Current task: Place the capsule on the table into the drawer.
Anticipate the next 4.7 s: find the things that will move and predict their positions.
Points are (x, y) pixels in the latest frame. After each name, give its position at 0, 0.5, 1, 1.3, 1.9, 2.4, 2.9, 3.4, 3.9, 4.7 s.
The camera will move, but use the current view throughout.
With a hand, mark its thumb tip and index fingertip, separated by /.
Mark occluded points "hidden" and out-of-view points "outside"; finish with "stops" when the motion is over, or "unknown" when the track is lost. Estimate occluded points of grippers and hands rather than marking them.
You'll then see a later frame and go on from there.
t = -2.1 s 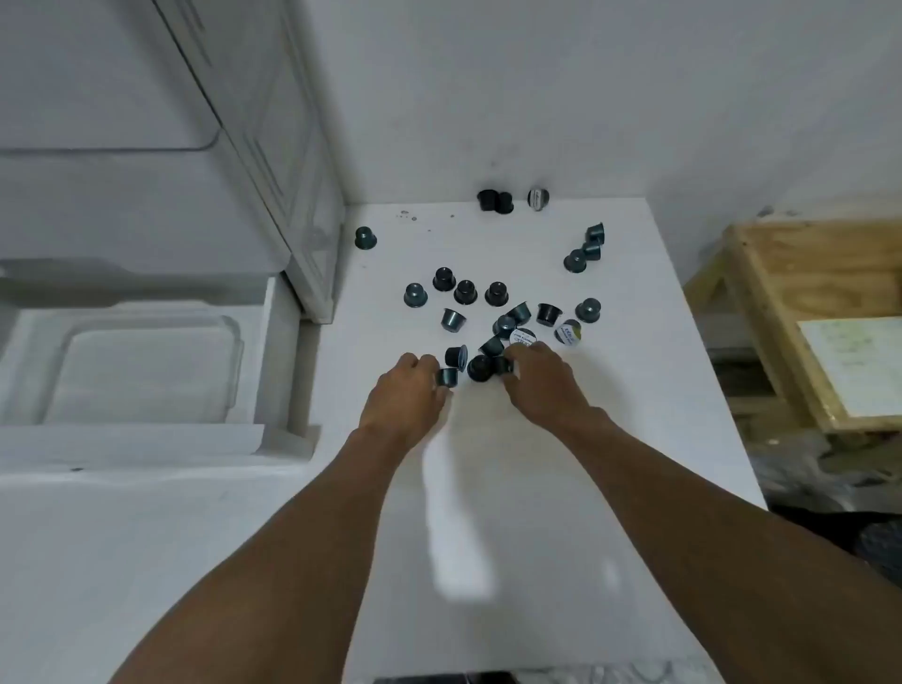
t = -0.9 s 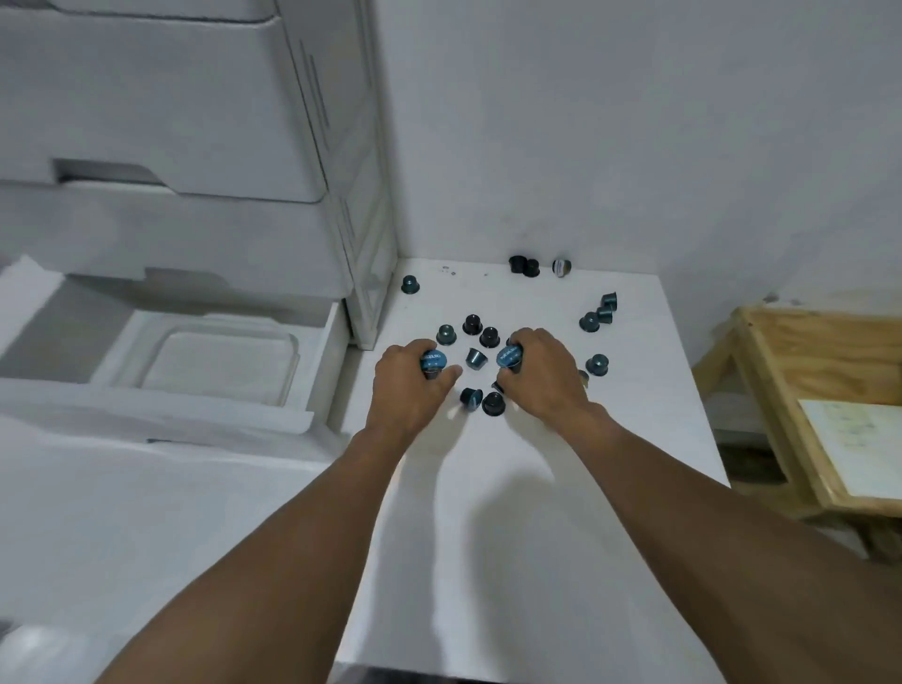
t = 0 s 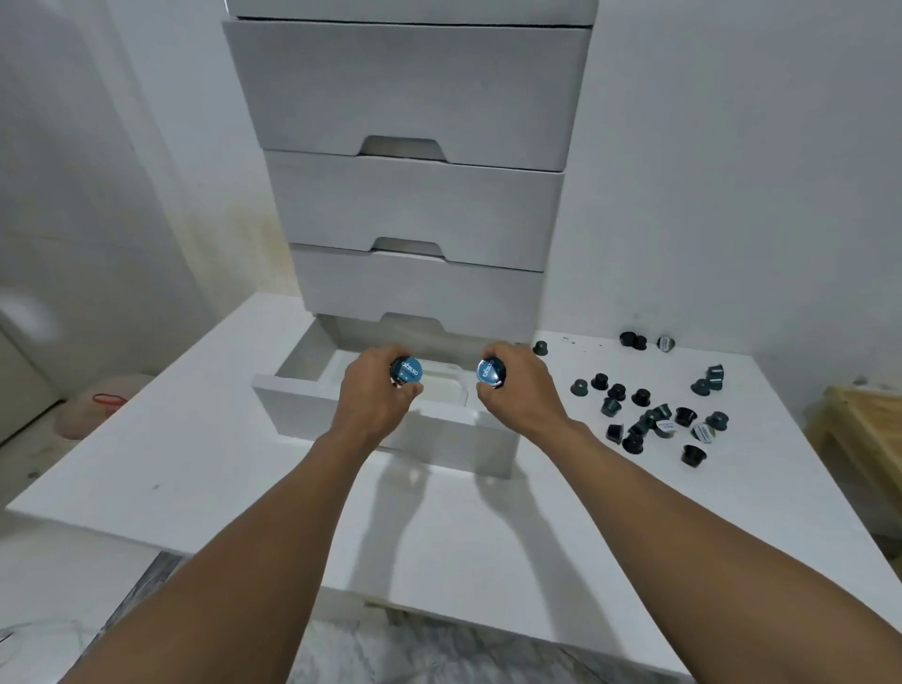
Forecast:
blue-lidded coffee capsule: (407, 371) (372, 344) (354, 351) (360, 370) (368, 393) (357, 405) (352, 407) (349, 399) hidden hidden
blue-lidded coffee capsule: (490, 371) (426, 347) (396, 359) (391, 376) (393, 393) (375, 401) (366, 403) (370, 403) hidden hidden
left hand: (421, 383)/(412, 358) (379, 358)/(377, 335) (356, 365)/(363, 351) (360, 380)/(369, 370) (365, 407)/(375, 395) (357, 402)/(367, 398) (353, 404)/(360, 399) (364, 373)/(364, 370) (370, 348)/(365, 336) (579, 423)/(580, 401)
right hand: (485, 386)/(480, 365) (428, 365)/(423, 342) (397, 373)/(400, 356) (392, 392)/(395, 378) (406, 406)/(397, 400) (394, 408)/(384, 408) (376, 411)/(373, 412) (400, 385)/(409, 386) (437, 347)/(452, 336) (672, 466)/(681, 452)

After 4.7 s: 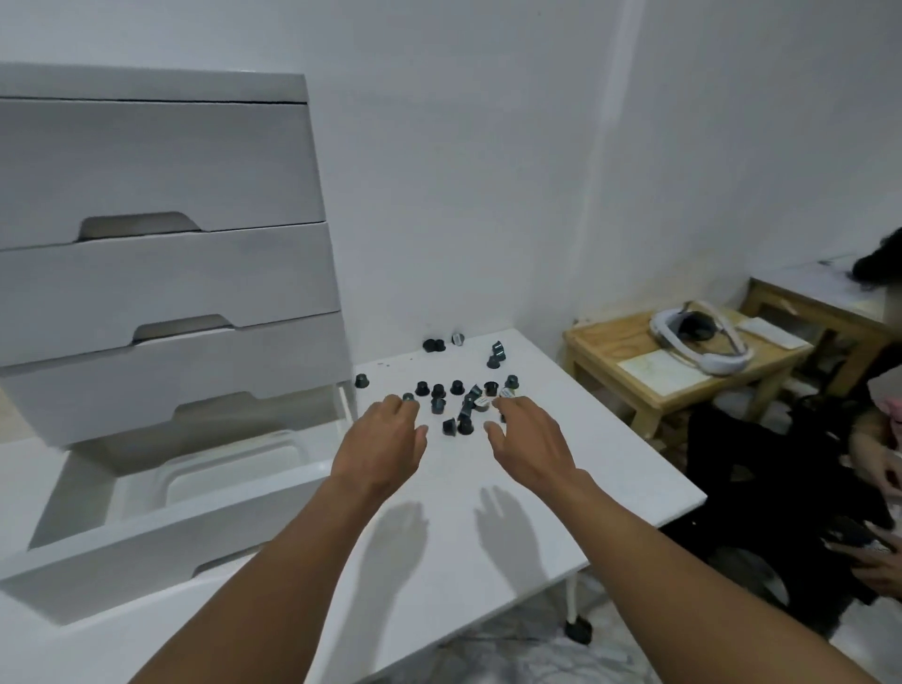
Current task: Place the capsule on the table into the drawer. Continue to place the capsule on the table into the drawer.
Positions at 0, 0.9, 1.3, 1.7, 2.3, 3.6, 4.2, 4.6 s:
blue-lidded black capsule: (465, 426) hidden hidden hidden (461, 383) (179, 433) (193, 463) (209, 483)
blue-lidded black capsule: (507, 415) (507, 415) (503, 415) (509, 417) (485, 362) (246, 406) (244, 454) (246, 477)
left hand: (420, 421)/(414, 404) (480, 411)/(477, 408) (473, 425)/(474, 417) (474, 429)/(476, 420) (472, 382)/(453, 376) (192, 444)/(184, 428) (200, 479)/(202, 462) (216, 497)/(226, 480)
right hand: (493, 421)/(496, 409) (520, 399)/(519, 400) (500, 409)/(502, 410) (511, 414)/(509, 410) (491, 367)/(479, 354) (246, 420)/(239, 400) (247, 465)/(241, 452) (251, 490)/(248, 475)

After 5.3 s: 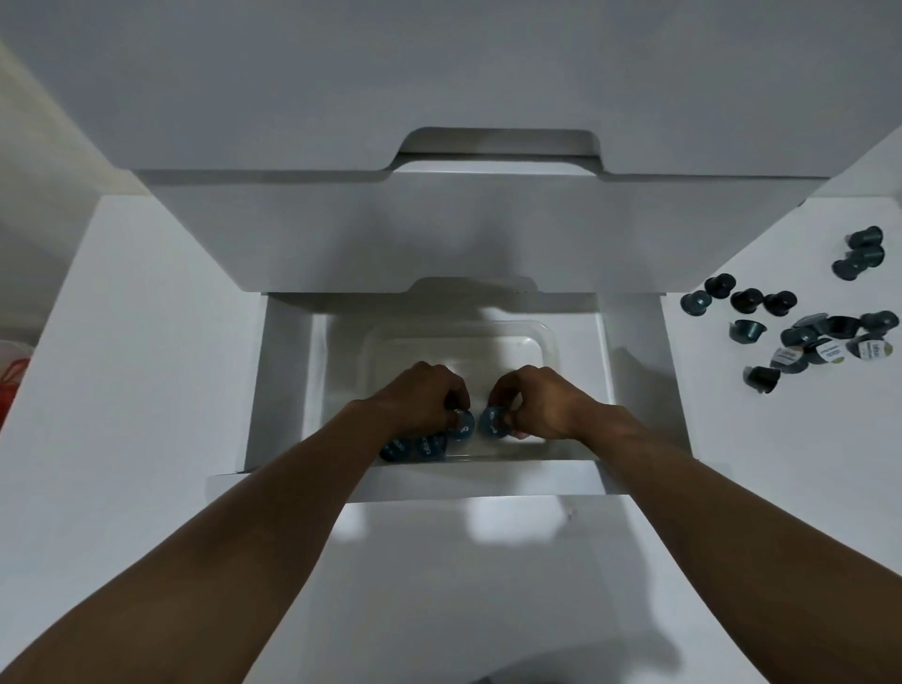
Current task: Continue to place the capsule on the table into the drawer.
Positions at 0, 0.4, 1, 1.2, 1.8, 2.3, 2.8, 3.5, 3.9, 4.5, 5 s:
blue-lidded black capsule: (459, 424) (459, 444) stops
blue-lidded black capsule: (495, 422) (489, 441) stops
blue-lidded coffee capsule: (762, 378) (762, 378) (762, 378) (762, 378) (762, 378) (762, 378) (762, 378) (763, 376) (744, 372) (855, 360) outside
white-lidded green capsule: (788, 358) (788, 358) (788, 358) (788, 358) (788, 358) (788, 358) (788, 358) (790, 363) (767, 362) (896, 350) outside
left hand: (460, 415)/(466, 402) (459, 432)/(464, 423) (454, 391)/(442, 369) (461, 377)/(441, 349) (664, 601)/(652, 550) outside outside (819, 371)/(787, 349) (785, 362)/(765, 364) outside outside
right hand: (513, 418)/(495, 413) (496, 439)/(486, 435) (513, 384)/(515, 365) (548, 363)/(547, 333) outside outside outside (835, 368)/(816, 342) (802, 362)/(786, 352) outside outside

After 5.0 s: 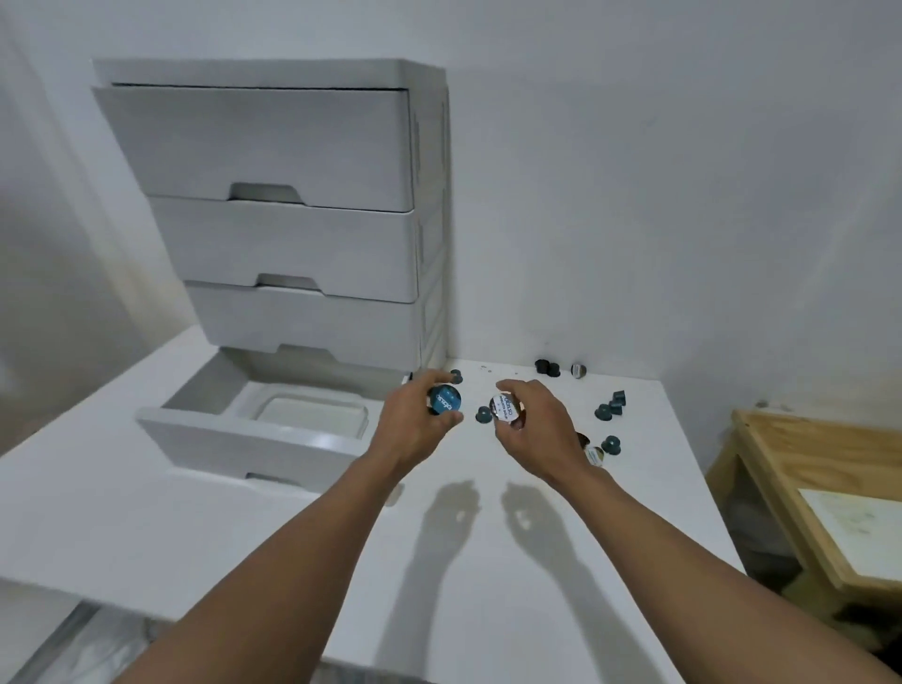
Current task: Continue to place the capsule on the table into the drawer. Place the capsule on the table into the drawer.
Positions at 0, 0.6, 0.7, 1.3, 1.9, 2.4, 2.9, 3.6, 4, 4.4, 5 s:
blue-lidded coffee capsule: (444, 401) (280, 379) (260, 375) (259, 372) (279, 392) (307, 418) (319, 426) (318, 442) (313, 449) stops
white-lidded green capsule: (505, 406) (341, 380) (321, 377) (313, 375) (319, 401) (333, 428) (342, 430) (334, 449) stops
left hand: (462, 414)/(454, 380) (292, 391)/(286, 369) (270, 387)/(266, 367) (262, 379)/(265, 361) (274, 398)/(285, 387) (302, 419)/(315, 411) (316, 428)/(329, 418) (315, 434)/(326, 435) (310, 443)/(321, 444) (309, 433)/(322, 436) (279, 379)/(282, 367)
right hand: (502, 421)/(497, 389) (322, 392)/(330, 363) (301, 389)/(311, 361) (297, 382)/(304, 360) (308, 403)/(311, 393) (319, 429)/(329, 422) (327, 434)/(336, 420) (332, 438)/(330, 436) (329, 438)/(323, 440) (326, 438)/(326, 434) (326, 390)/(342, 382)

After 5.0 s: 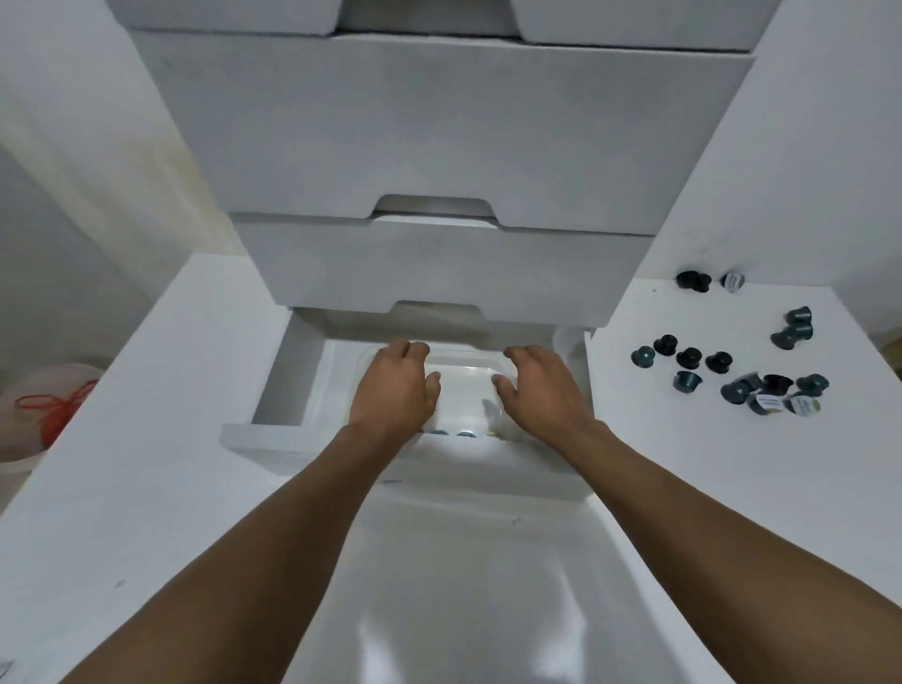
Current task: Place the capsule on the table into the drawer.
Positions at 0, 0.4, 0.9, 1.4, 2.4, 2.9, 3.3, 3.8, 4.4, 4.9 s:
white-lidded green capsule: (643, 357) (643, 357) (643, 357) (643, 357) (643, 357) (650, 356) (658, 349) (740, 334) (743, 462) (394, 511)
blue-lidded coffee capsule: (686, 381) (686, 381) (686, 381) (686, 381) (686, 381) (681, 375) (694, 368) (792, 347) (833, 439) (509, 474)
left hand: (432, 366)/(422, 343) (456, 404)/(441, 374) (617, 551)/(605, 509) (782, 491)/(769, 454) (675, 359)/(665, 343) (652, 351)/(646, 345) (655, 349)/(658, 336) (761, 344)/(747, 318) (768, 477)/(729, 425) (410, 524)/(386, 476)
right hand: (501, 373)/(509, 354) (571, 405)/(584, 375) (810, 607)/(822, 546) outside (710, 373)/(711, 358) (678, 374)/(679, 377) (695, 370)/(695, 368) (791, 351)/(791, 331) (832, 459)/(812, 418) (504, 493)/(505, 461)

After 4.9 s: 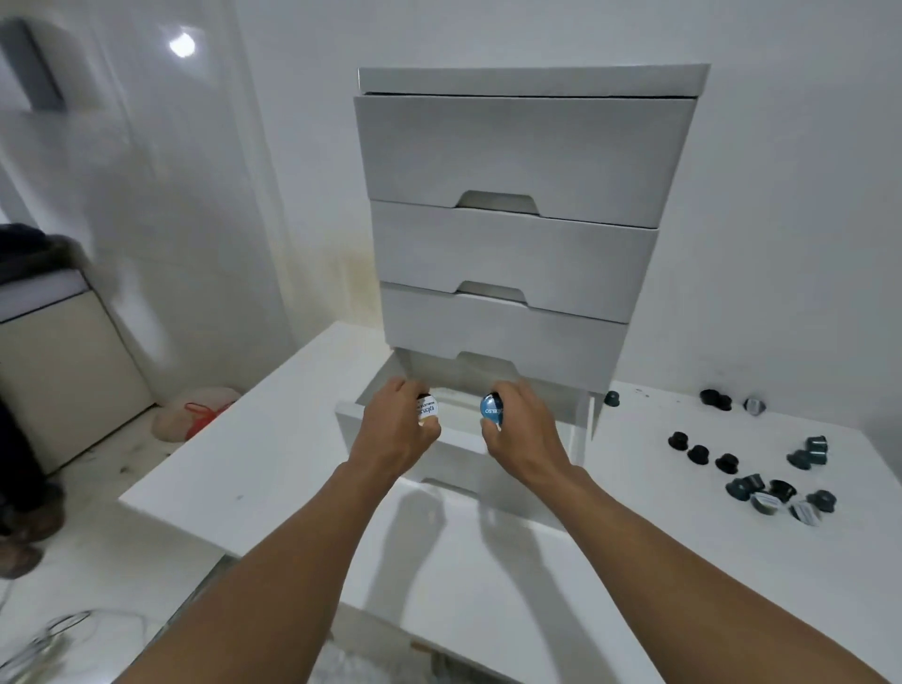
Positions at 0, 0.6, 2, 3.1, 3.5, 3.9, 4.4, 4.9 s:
white-lidded green capsule: (427, 408) (410, 367) (439, 421) (425, 427) (425, 427) (423, 430) (423, 430) hidden
blue-lidded coffee capsule: (490, 408) (450, 365) (456, 424) (439, 430) (436, 431) (437, 432) (437, 432) hidden
left hand: (433, 416)/(427, 393) (412, 373)/(413, 361) (437, 424)/(448, 414) (425, 426)/(427, 421) (424, 427)/(426, 423) (429, 409)/(434, 398) (432, 370)/(429, 357) (455, 396)/(457, 371)
right hand: (487, 420)/(491, 403) (449, 375)/(451, 363) (451, 430)/(455, 419) (447, 429)/(442, 425) (443, 430)/(440, 425) (446, 420)/(453, 414) (468, 376)/(481, 362) (507, 419)/(532, 401)

